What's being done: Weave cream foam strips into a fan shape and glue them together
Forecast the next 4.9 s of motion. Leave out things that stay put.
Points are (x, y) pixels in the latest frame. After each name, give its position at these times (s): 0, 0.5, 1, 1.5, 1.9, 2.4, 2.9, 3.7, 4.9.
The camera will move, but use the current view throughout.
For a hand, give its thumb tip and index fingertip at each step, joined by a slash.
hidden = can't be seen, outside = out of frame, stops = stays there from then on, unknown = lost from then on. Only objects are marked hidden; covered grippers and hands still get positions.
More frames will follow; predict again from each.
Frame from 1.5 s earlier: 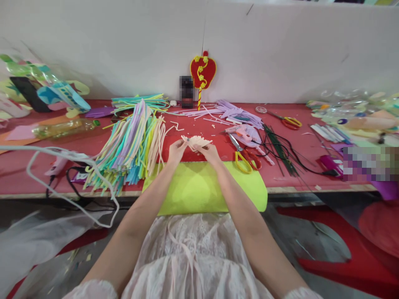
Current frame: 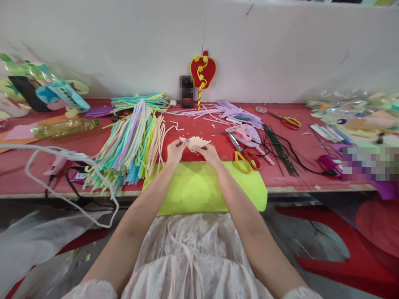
right hand: (193, 147)/(192, 145) (194, 146)/(193, 146) (194, 146)/(193, 146) (195, 145)/(194, 145) (197, 143)/(197, 144) (199, 142)/(199, 145) stops

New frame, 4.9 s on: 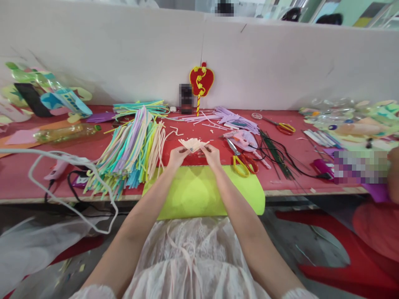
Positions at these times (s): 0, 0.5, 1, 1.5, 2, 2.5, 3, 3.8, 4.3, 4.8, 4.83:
pink hot glue gun: (241, 136) (241, 136) (241, 136) (241, 136) (241, 136) (241, 136) (241, 136) (241, 136) (240, 135) (246, 129) (245, 129)
left hand: (192, 150)/(190, 151) (192, 151)/(190, 151) (192, 151)/(190, 152) (184, 151)/(187, 150) (189, 150)/(191, 143) (186, 148)/(188, 144) (195, 157)/(195, 147) (197, 158)/(198, 146) (196, 154)/(198, 146) (189, 149)/(198, 143) (190, 150)/(198, 143)
right hand: (201, 146)/(201, 149) (201, 146)/(201, 148) (202, 146)/(200, 147) (204, 144)/(205, 145) (203, 142)/(203, 146) (203, 141)/(202, 145) (202, 142)/(200, 146) (252, 138)/(255, 137) (242, 138)/(244, 139) (248, 131)/(252, 131) (247, 131)/(251, 131)

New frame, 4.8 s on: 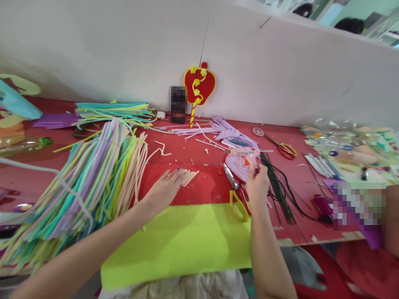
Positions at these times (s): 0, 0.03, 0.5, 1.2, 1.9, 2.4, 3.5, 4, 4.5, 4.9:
pink hot glue gun: (247, 158) (247, 158) (236, 162) (222, 166) (206, 167) hidden (209, 179) (209, 179) (211, 178) (214, 177)
left hand: (174, 184)/(187, 174) (176, 185)/(187, 175) (184, 202)/(196, 186) (181, 190)/(188, 179) (181, 200)/(188, 186) stops
right hand: (252, 167)/(255, 164) (251, 167)/(254, 164) (238, 175)/(236, 172) (221, 176)/(220, 174) (206, 174)/(207, 178) unknown

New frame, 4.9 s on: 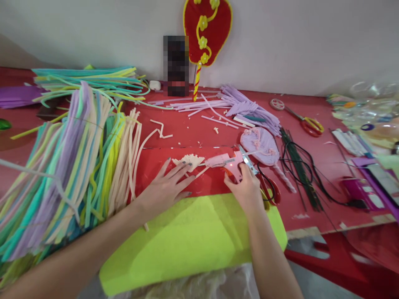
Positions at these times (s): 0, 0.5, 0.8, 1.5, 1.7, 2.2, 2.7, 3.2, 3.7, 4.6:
pink hot glue gun: (228, 162) (229, 161) (230, 161) (225, 163) (223, 164) (228, 162) (231, 161) (232, 160) (232, 160) (246, 151)
right hand: (228, 174)/(234, 167) (229, 173)/(236, 165) (229, 173)/(237, 165) (227, 174)/(233, 167) (226, 175)/(232, 168) (228, 174)/(234, 167) (230, 173)/(237, 166) (231, 172)/(238, 164) (232, 172)/(239, 164) (239, 161)/(251, 155)

